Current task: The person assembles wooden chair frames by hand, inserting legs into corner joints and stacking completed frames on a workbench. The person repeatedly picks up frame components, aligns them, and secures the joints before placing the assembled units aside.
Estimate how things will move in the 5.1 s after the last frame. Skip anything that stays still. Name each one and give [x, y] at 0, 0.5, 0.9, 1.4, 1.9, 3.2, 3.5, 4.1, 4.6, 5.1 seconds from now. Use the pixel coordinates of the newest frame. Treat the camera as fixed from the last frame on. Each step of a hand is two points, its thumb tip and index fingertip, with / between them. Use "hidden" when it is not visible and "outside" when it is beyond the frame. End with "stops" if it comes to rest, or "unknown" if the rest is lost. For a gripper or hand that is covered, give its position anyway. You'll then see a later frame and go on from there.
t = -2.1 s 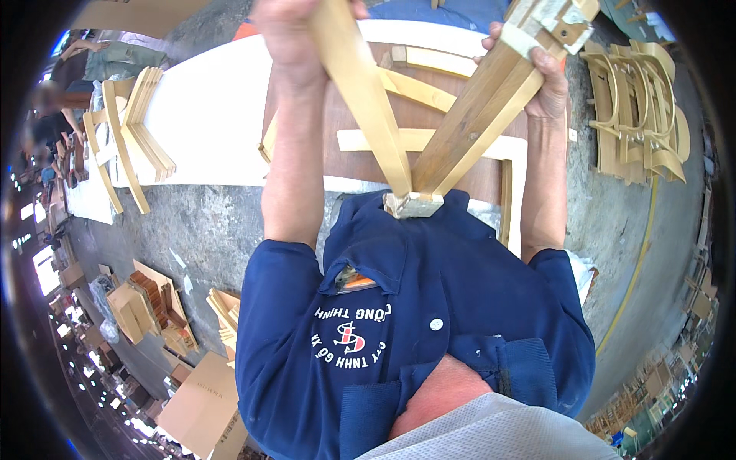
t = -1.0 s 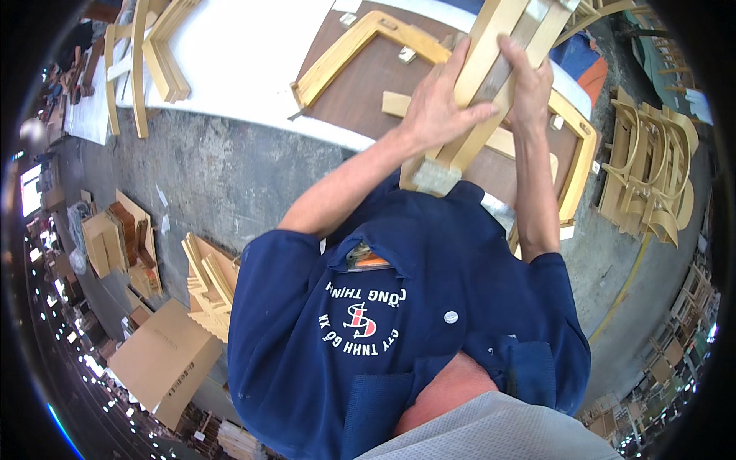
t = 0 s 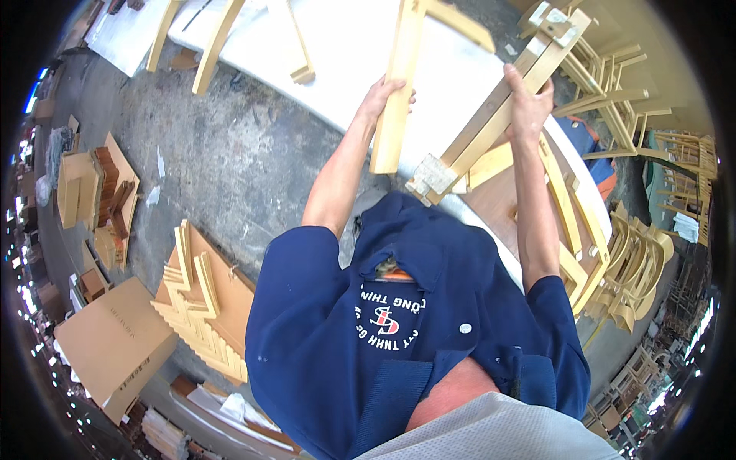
dark wooden gauge bar with taped ends: [497, 101] [450, 96] [393, 86] [298, 97] [293, 121] [461, 119] stops
L-shaped light wood chair piece: [404, 63] [388, 47] [388, 47] hidden hidden hidden hidden hidden hidden hidden
L-shaped light wood chair piece: [523, 94] [475, 76] [438, 52] [390, 44] [386, 55] [398, 69] stops
L-shaped light wood chair piece: [569, 264] [569, 264] [569, 264] [569, 264] [569, 264] [584, 272] [604, 248] [601, 246] [594, 232] [594, 232]
L-shaped light wood chair piece: hidden hidden hidden hidden hidden hidden [566, 267] [566, 267] [562, 261] [620, 219]
left hand: [406, 82]/[410, 79] [412, 99]/[407, 87] [392, 99]/[390, 84] [311, 120]/[293, 106] [316, 150]/[293, 129] [544, 234]/[557, 220] [575, 211]/[585, 200] [571, 232]/[590, 220] [538, 258]/[545, 240] [582, 239]/[590, 217]
right hand: [506, 67]/[531, 67] [461, 59]/[486, 64] [431, 45]/[447, 49] [374, 55]/[409, 41] [366, 58]/[401, 46] [564, 303]/[571, 309] [584, 281]/[589, 290] [587, 285]/[595, 292] [559, 270]/[553, 260] [606, 220]/[610, 216]

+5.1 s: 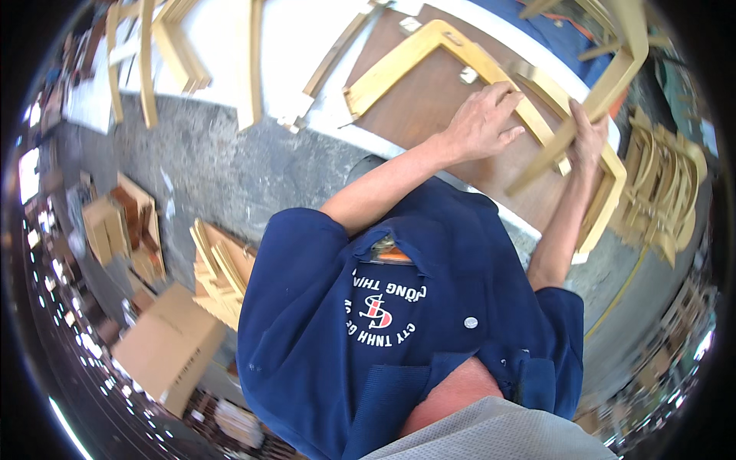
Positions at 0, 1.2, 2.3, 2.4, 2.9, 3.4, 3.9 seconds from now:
dark wooden gauge bar with taped ends: [333, 58] [333, 58] [333, 58] [333, 58] [333, 58] [339, 49] [342, 43]
L-shaped light wood chair piece: [598, 98] [458, 40] [467, 47] [463, 46] [467, 51] stops
left hand: [520, 133]/[521, 96] [405, 78]/[378, 49] [400, 81]/[371, 63] [399, 81]/[372, 62] [401, 84]/[376, 63] [342, 76]/[317, 63] [327, 82]/[318, 77]
right hand: [570, 101]/[582, 97] [481, 82]/[498, 64] [532, 136]/[551, 132] [532, 136]/[551, 132] [550, 113]/[561, 104] [535, 116]/[544, 110] [540, 158]/[560, 151]

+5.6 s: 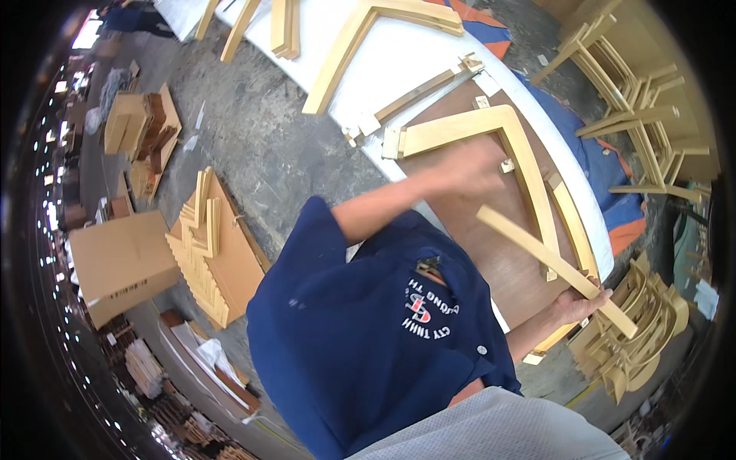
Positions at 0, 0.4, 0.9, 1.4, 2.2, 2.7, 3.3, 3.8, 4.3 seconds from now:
dark wooden gauge bar with taped ends: [414, 98] [426, 81] [456, 122] [519, 190] [576, 314] [581, 328] [578, 281] [565, 266] [546, 220]
L-shaped light wood chair piece: [569, 274] [529, 179] [522, 145] [542, 202] [579, 341] [584, 354] [586, 294] [577, 265] [574, 221]
L-shaped light wood chair piece: [517, 144] [517, 144] [517, 144] [517, 144] [520, 161] [525, 151] [582, 243] [553, 239] [557, 182]
left hand: [508, 214]/[521, 188] [419, 98]/[412, 90] [435, 145]/[447, 112] [479, 211]/[501, 171] [526, 137]/[495, 130] [544, 124]/[521, 101] [664, 233]/[655, 212] [619, 214]/[625, 190] [507, 250]/[510, 186]
right hand: [607, 292]/[605, 280] [566, 175]/[566, 162] [530, 131]/[526, 114] [562, 184]/[558, 143] [582, 327]/[602, 321] [579, 339]/[598, 331] [616, 283]/[621, 245] [604, 239]/[608, 208] [555, 205]/[574, 192]

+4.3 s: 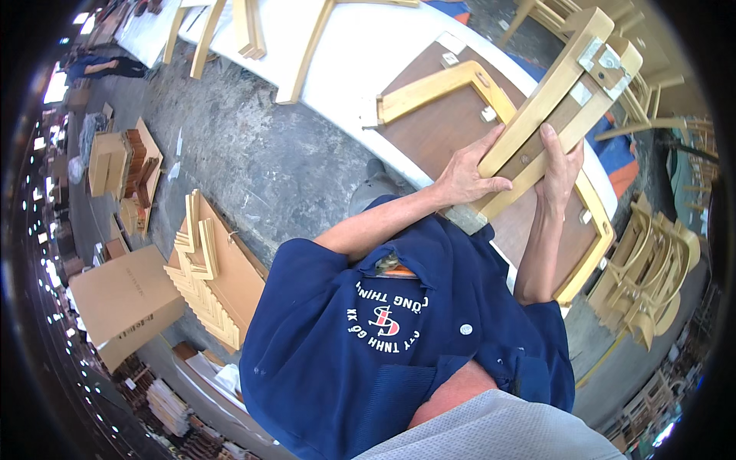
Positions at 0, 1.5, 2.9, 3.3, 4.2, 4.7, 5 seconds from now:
dark wooden gauge bar with taped ends: [541, 138] [306, 21] [365, 63] [402, 62] [369, 84] stops
L-shaped light wood chair piece: [569, 136] outside [302, 27] [302, 27] [312, 17] [284, 5] [274, 7]
L-shaped light wood chair piece: [541, 103] [264, 21] hidden hidden hidden hidden hidden
left hand: [510, 186]/[495, 123] [284, 50]/[286, 39] [335, 86]/[338, 71] [363, 84]/[357, 69] [294, 87]/[299, 81] [283, 63]/[287, 64] [231, 69]/[233, 73]
right hand: [545, 125]/[560, 112] outside [365, 104]/[373, 92] [379, 83]/[388, 76] [319, 26]/[336, 34] [284, 3]/[294, 13] [264, 2]/[278, 9]

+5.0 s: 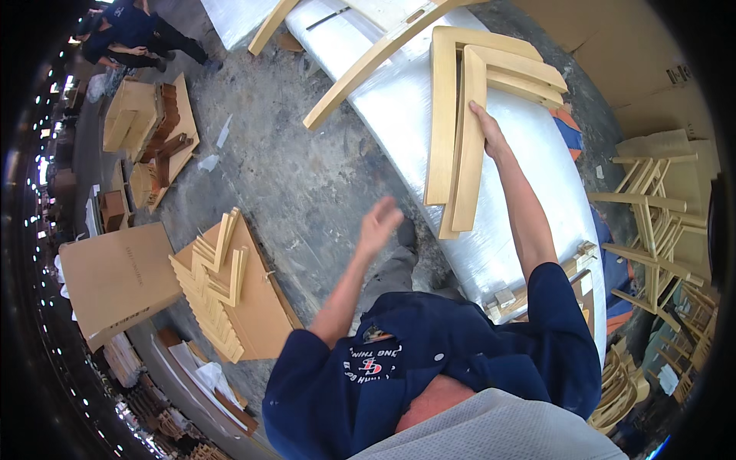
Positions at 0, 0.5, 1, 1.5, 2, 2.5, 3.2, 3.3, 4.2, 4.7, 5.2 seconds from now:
L-shaped light wood chair piece: [473, 115] [470, 100] [462, 98] [469, 112] [463, 174] [459, 130] stops
stack of L-shaped light wood pieces: [444, 92] [446, 85] [440, 86] [446, 99] [446, 167] [449, 107] stops
left hand: [406, 211]/[391, 192] [457, 69]/[440, 54] [451, 79]/[438, 60] [458, 138]/[434, 112] [448, 148]/[442, 132] [399, 231]/[397, 220] [369, 323]/[364, 314] [362, 331]/[357, 323] [328, 384]/[331, 381] [302, 365]/[305, 361] [242, 319]/[249, 320]
right hand: [470, 103]/[466, 110] [466, 64]/[459, 74] [466, 63]/[454, 71] [471, 96]/[458, 100] [474, 131]/[460, 134] [476, 225]/[464, 219] [417, 289]/[423, 282] [415, 296]/[423, 289] [357, 314]/[362, 304] [259, 291]/[266, 285] [240, 289]/[253, 276]

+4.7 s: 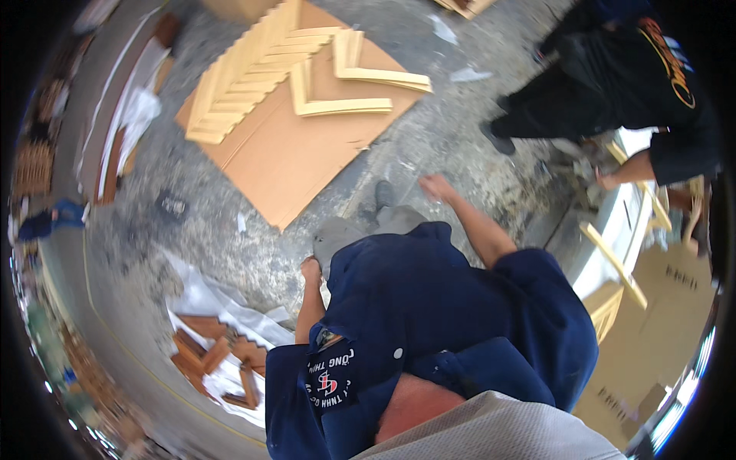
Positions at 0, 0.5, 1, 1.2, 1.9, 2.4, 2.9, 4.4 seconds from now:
stack of L-shaped light wood pieces: [324, 107] [324, 107] [324, 107] [335, 114] [324, 122] [323, 123] [312, 121] [449, 422]
left hand: [313, 258]/[317, 255] [349, 156]/[344, 162] [366, 118]/[363, 129] [373, 108]/[373, 119] [368, 118]/[372, 132] [348, 124]/[353, 131] [340, 124]/[318, 133] [453, 407]/[472, 409]
right hand: [421, 183]/[423, 185] [422, 160]/[430, 167] [373, 104]/[380, 99] [367, 102]/[377, 107] [375, 133]/[375, 122] [370, 136]/[370, 130] [303, 110]/[306, 120] [450, 456]/[460, 440]

